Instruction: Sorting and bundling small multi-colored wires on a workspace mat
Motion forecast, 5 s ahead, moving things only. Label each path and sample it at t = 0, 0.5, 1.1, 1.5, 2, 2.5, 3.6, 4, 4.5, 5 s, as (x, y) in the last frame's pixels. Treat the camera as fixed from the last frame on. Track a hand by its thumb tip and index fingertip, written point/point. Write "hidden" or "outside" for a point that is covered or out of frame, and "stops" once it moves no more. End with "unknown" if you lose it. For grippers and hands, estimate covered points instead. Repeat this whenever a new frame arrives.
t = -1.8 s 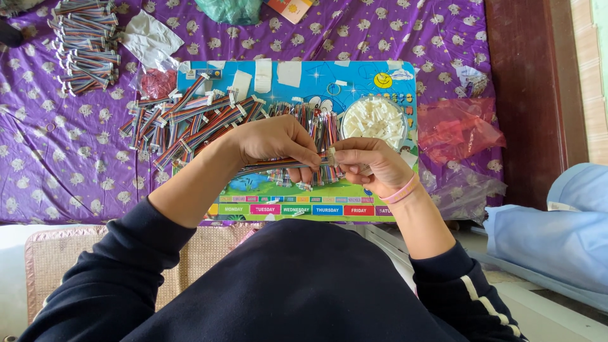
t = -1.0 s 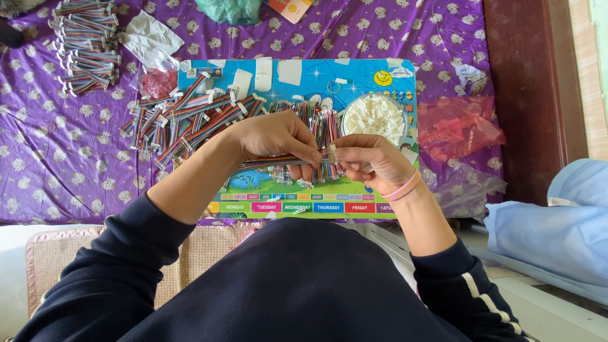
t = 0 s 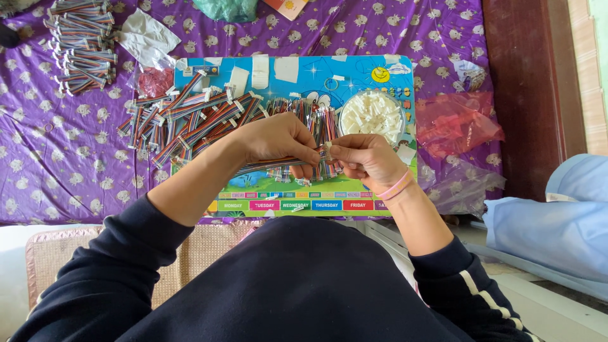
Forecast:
multicolored ribbon cable: (279, 162) (276, 159) (279, 149) (288, 140) (290, 146) (293, 144) (213, 107) stops
multicolored ribbon cable: hidden hidden hidden hidden hidden hidden hidden hidden (323, 120) (326, 100)
left hand: (319, 161)/(319, 164) (321, 157)/(322, 161) (314, 151)/(319, 162) (319, 138)/(312, 151) (314, 128)/(314, 141) (322, 125)/(320, 127) (263, 122)/(262, 116) (307, 150)/(299, 157) (314, 140)/(313, 142) (331, 133)/(329, 149)
right hand: (331, 150)/(329, 146) (329, 151)/(329, 146) (324, 149)/(324, 145) (330, 136)/(332, 132) (329, 137)/(328, 134) (334, 131)/(332, 131) (354, 118)/(344, 123) (344, 136)/(335, 142) (319, 151)/(322, 156) (325, 144)/(321, 147)

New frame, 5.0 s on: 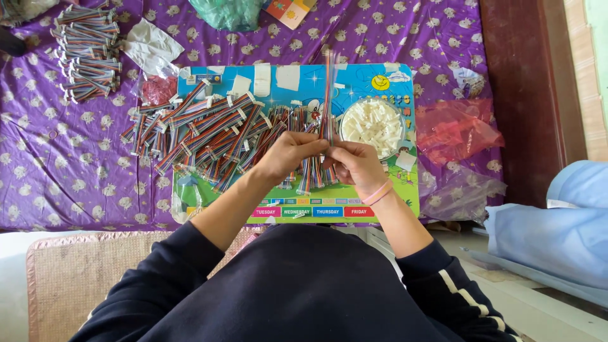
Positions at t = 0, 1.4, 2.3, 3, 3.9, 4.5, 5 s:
multicolored ribbon cable: (327, 106) (320, 156) (306, 169) (305, 166) (298, 167) (286, 164) (282, 162)
left hand: (331, 139)/(330, 155) (348, 121)/(348, 133) (338, 139)/(336, 145) (337, 139)/(338, 144) (331, 149)/(334, 153) (324, 164)/(325, 166) (323, 163)/(325, 166)
right hand: (326, 150)/(322, 153) (357, 108)/(361, 137) (338, 117)/(339, 138) (340, 117)/(353, 154) (339, 142)/(334, 139) (345, 154)/(336, 148) (342, 155)/(334, 148)

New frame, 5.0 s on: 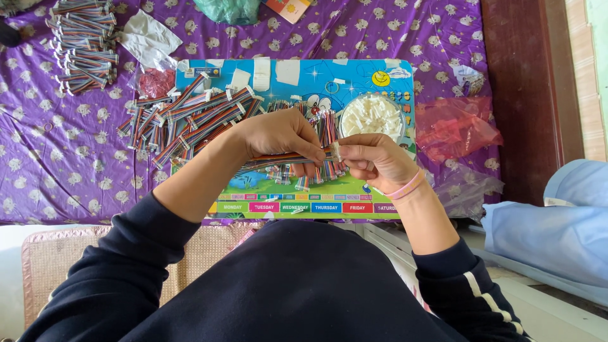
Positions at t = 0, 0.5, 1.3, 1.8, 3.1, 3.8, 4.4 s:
multicolored ribbon cable: (283, 158) (281, 160) (281, 154) (295, 141) (238, 139) stops
multicolored ribbon cable: hidden hidden hidden hidden hidden (320, 146) (330, 105)
left hand: (324, 160)/(326, 162) (322, 162)/(324, 162) (319, 150)/(323, 159) (327, 137)/(321, 153) (290, 127)/(289, 128) (322, 168)/(320, 163) (338, 141)/(342, 154)
right hand: (342, 152)/(335, 145) (338, 152)/(333, 147) (330, 149)/(331, 144) (335, 140)/(337, 136) (321, 140)/(317, 139) (328, 148)/(317, 174) (338, 154)/(334, 156)

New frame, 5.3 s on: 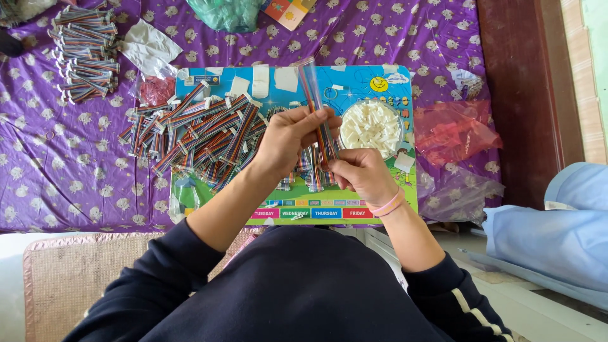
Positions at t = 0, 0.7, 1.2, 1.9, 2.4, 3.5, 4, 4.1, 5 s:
multicolored ribbon cable: (317, 114) (308, 177) (307, 179) (297, 176) (296, 184) (288, 179) (277, 175) (276, 175) (270, 173)
left hand: (326, 112)/(334, 118) (341, 143)/(342, 151) (340, 148)/(341, 155) (329, 142)/(333, 148) (330, 169)/(333, 173) (327, 169)/(329, 172) (315, 175)/(316, 176) stops
right hand: (329, 165)/(331, 178) (343, 124)/(341, 141) (339, 128)/(335, 137) (345, 121)/(330, 125) (337, 157)/(329, 142) (332, 166)/(327, 158) (333, 169)/(327, 162) (333, 169)/(325, 162) (323, 166)/(321, 158)

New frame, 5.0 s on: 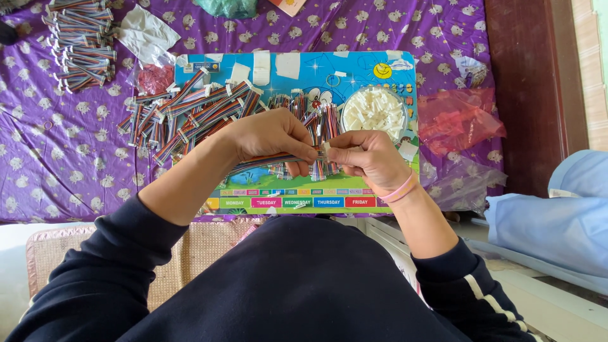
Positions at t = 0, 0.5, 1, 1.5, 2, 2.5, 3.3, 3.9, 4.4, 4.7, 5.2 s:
multicolored ribbon cable: (274, 160) (272, 166) (278, 160) (285, 151) (292, 146) (212, 114) hidden hidden hidden hidden hidden
multicolored ribbon cable: hidden hidden hidden hidden hidden hidden (313, 112) (302, 102) (304, 108) (303, 116) (304, 166)
left hand: (316, 159)/(317, 161) (316, 157)/(318, 161) (314, 153)/(317, 165) (320, 142)/(314, 155) (318, 140)/(309, 153) (246, 111)/(236, 91) (313, 129)/(316, 135) (329, 132)/(329, 132) (319, 108)/(324, 115) (288, 64)/(297, 67) (335, 137)/(335, 141)
right hand: (327, 153)/(325, 145) (324, 152)/(323, 147) (324, 152)/(324, 146) (330, 143)/(329, 137) (330, 139)/(330, 134) (368, 106)/(356, 113) (321, 146)/(314, 152) (318, 149)/(318, 150) (320, 150)/(321, 158) (319, 161)/(318, 168) (336, 114)/(337, 127)

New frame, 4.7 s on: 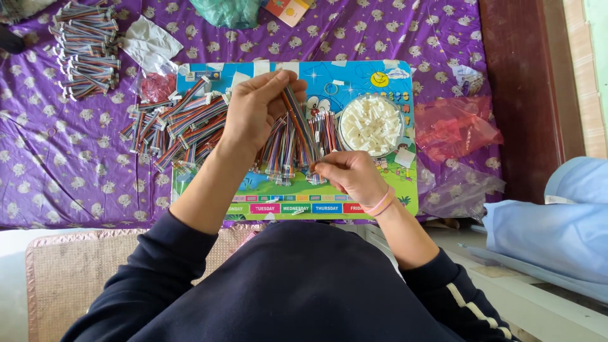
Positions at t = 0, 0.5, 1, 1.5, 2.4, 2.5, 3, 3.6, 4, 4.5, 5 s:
multicolored ribbon cable: (300, 123) (301, 172) (300, 172) (295, 169) (288, 169) (286, 168) (284, 166) (277, 164) (277, 164) (276, 170) (271, 179)
left hand: (285, 73)/(294, 76) (331, 144)/(331, 147) (329, 143)/(329, 148) (324, 137)/(327, 141) (319, 151)/(324, 153) (320, 151)/(324, 153) (323, 157)/(327, 159) (317, 164)/(319, 165) (316, 164)/(317, 166) (318, 168)/(319, 172) (318, 170)/(319, 175)
right hand: (316, 167)/(316, 174) (332, 121)/(333, 134) (329, 123)/(326, 139) (324, 121)/(324, 130) (327, 154)/(324, 146) (331, 150)/(323, 143) (334, 154)/(327, 147) (334, 158)/(326, 147) (334, 160)/(327, 147) (329, 162)/(325, 153) (322, 164)/(321, 159)

